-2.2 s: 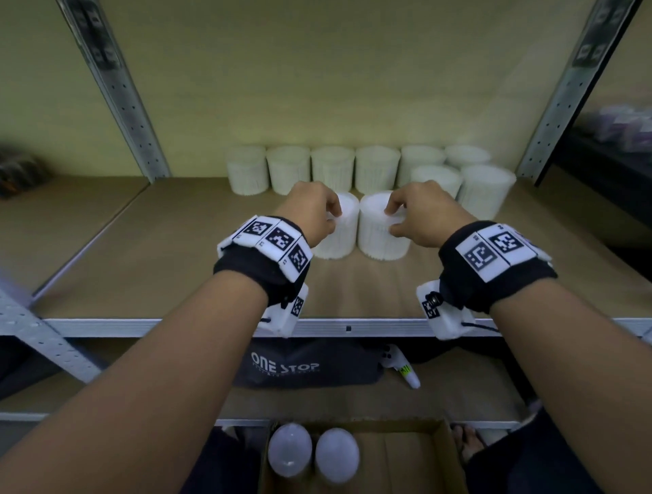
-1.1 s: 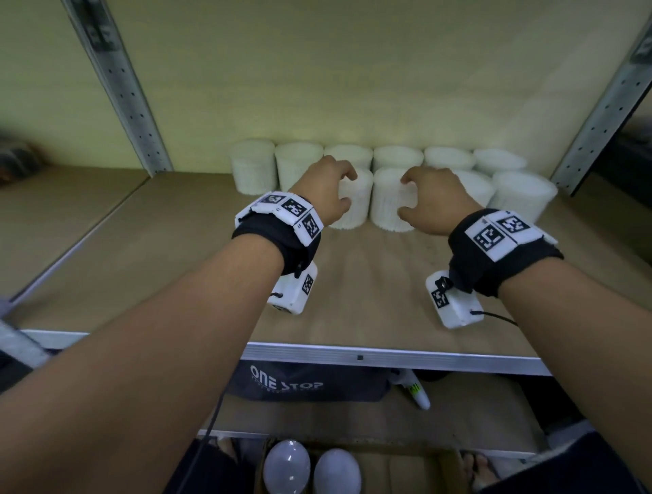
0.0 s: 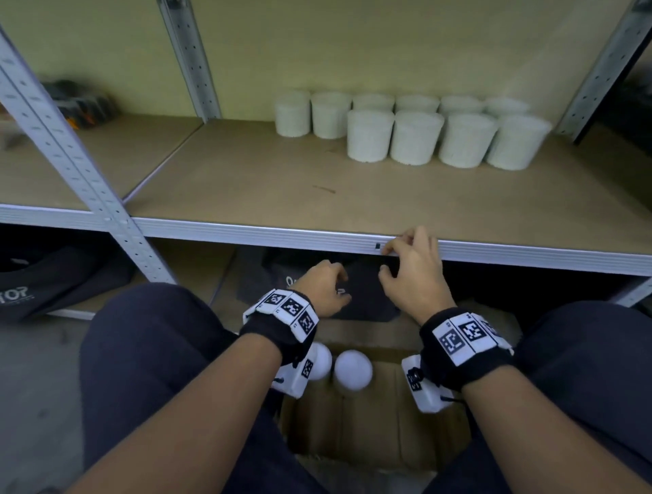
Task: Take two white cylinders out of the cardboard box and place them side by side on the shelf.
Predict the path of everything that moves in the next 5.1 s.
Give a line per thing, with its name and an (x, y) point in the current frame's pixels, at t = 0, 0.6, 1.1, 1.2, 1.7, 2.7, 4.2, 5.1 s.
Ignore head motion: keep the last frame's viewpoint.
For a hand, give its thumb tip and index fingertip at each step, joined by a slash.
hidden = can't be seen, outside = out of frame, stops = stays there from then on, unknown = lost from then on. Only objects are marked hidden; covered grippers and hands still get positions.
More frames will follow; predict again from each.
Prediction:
white cylindrical tub: (319, 362) (319, 362) (324, 359) (324, 358) (325, 360) (322, 283) (328, 189) (284, 136)
white cylindrical tub: (352, 371) (352, 371) (346, 373) (345, 372) (344, 374) (364, 295) (378, 197) (323, 142)
left hand: (352, 295)/(345, 278) (324, 358)/(319, 342) (324, 376)/(323, 344) (329, 381)/(325, 347) (325, 377)/(325, 344) (329, 301)/(330, 247) (321, 186)/(325, 177) (276, 131)/(280, 126)
right hand: (384, 268)/(385, 256) (352, 336)/(353, 322) (343, 385)/(344, 358) (340, 389)/(342, 356) (345, 387)/(343, 355) (354, 319)/(352, 269) (389, 196)/(383, 178) (327, 136)/(324, 126)

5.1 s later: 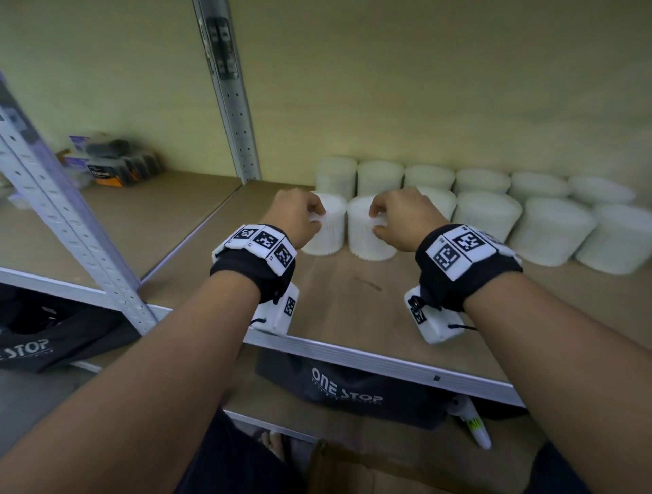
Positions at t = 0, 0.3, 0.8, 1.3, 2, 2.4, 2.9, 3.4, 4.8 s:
white cylindrical tub: (325, 224) (325, 212) (326, 208) (328, 204) (331, 199) stops
white cylindrical tub: (370, 228) (364, 216) (365, 211) (378, 207) stops
left hand: (317, 218)/(321, 211) (316, 206)/(320, 198) (318, 200)/(322, 193) (389, 192)/(386, 168) (602, 199)/(583, 179) (596, 217)/(572, 201) (593, 219)/(571, 202) stops
right hand: (376, 225)/(373, 212) (373, 212)/(369, 200) (379, 204)/(372, 195) (454, 196)/(453, 175) (648, 201)/outside (627, 217)/(642, 214) (630, 222)/(637, 213) (630, 208)/(645, 204) (617, 217)/(640, 211)

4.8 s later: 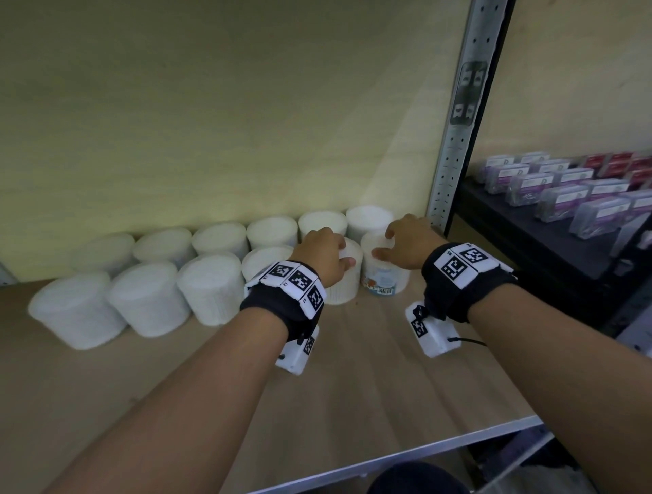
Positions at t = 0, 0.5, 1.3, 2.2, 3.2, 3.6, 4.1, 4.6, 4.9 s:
left hand: (353, 258)/(341, 242) (352, 258)/(340, 243) (353, 258)/(341, 242) (354, 259)/(342, 244) (355, 257)/(335, 239) (337, 260)/(347, 238) (357, 255)/(338, 240) (336, 253)/(346, 237) (356, 256)/(335, 238)
right hand: (371, 250)/(391, 236) (383, 243)/(378, 233) (388, 251)/(376, 233) (379, 253)/(384, 231) stops

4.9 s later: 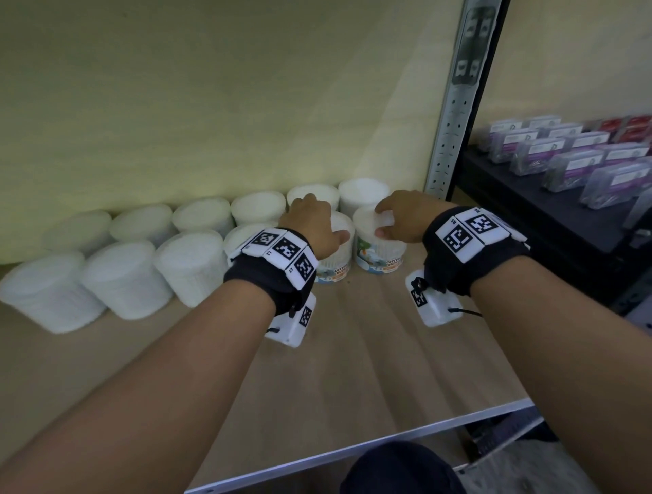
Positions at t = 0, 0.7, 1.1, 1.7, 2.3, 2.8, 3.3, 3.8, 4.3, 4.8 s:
white cylindrical tub: (239, 241) (239, 241) (239, 241) (239, 241) (239, 241) (239, 241) (239, 241) (248, 262) (252, 261) (256, 261)
white cylindrical tub: (333, 252) (329, 250) (337, 270) (370, 338) (381, 364) (362, 373) stops
white cylindrical tub: (379, 241) (379, 241) (390, 261) (436, 328) (454, 352) (430, 381) stops
left hand: (347, 232)/(325, 213) (339, 237)/(332, 213) (348, 257)/(339, 229) (387, 329)/(375, 293) (401, 359)/(388, 314) (356, 309)/(345, 275) (202, 252)/(199, 231) (200, 251)/(193, 232) (205, 253)/(200, 234) (206, 255)/(200, 237)
right hand: (375, 228)/(379, 203) (374, 227)/(379, 204) (384, 245)/(389, 218) (435, 317)/(430, 276) (450, 346)/(443, 298) (424, 304)/(428, 277) (254, 245)/(269, 232) (228, 248)/(250, 221) (251, 253)/(250, 230) (231, 250)/(262, 225)

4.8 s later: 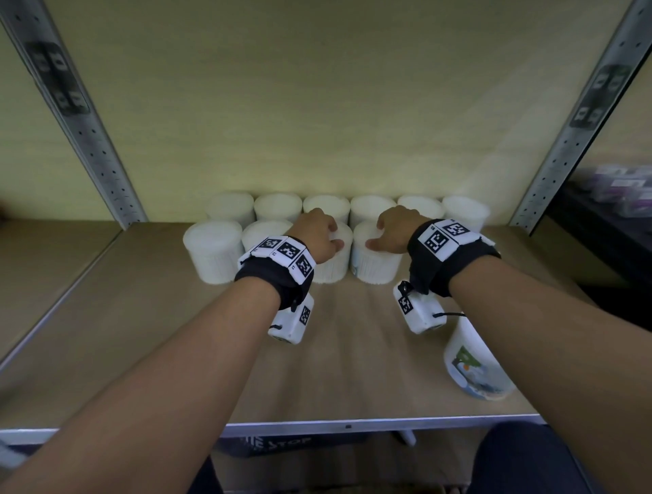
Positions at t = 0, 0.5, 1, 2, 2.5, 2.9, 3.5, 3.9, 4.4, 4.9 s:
left hand: (342, 241)/(332, 226) (342, 241)/(333, 225) (341, 240)/(332, 225) (341, 239)/(332, 225) (341, 240)/(333, 224) (341, 240)/(334, 225) (327, 224)/(332, 214) (342, 237)/(331, 224) (339, 232)/(328, 220) (324, 242)/(336, 225)
right hand: (363, 241)/(383, 224) (392, 240)/(369, 226) (379, 246)/(381, 225) (392, 242)/(373, 223) (371, 243)/(384, 224) stops

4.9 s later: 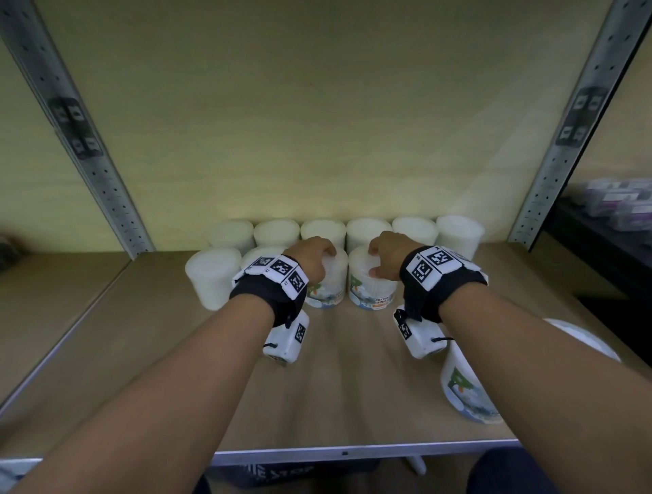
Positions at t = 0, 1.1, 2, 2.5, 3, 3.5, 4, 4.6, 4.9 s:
white cylindrical tub: (327, 279) (327, 279) (329, 281) (325, 313) (325, 366) (339, 390) (344, 390) (338, 382) (338, 382)
white cylindrical tub: (372, 278) (372, 279) (372, 281) (377, 312) (389, 363) (407, 385) (411, 386) (410, 394) (410, 394)
left hand: (320, 266)/(332, 250) (339, 262)/(330, 245) (337, 269)/(330, 250) (336, 301)/(331, 278) (341, 356)/(334, 324) (362, 383)/(352, 347) (367, 382)/(357, 347) (343, 351)/(339, 317) (265, 295)/(263, 268)
right hand: (368, 267)/(377, 250) (368, 267)/(376, 250) (364, 269)/(377, 247) (366, 306)/(379, 276) (379, 362)/(388, 321) (402, 392)/(407, 347) (406, 390)/(411, 345) (378, 350)/(382, 314) (302, 283)/(311, 268)

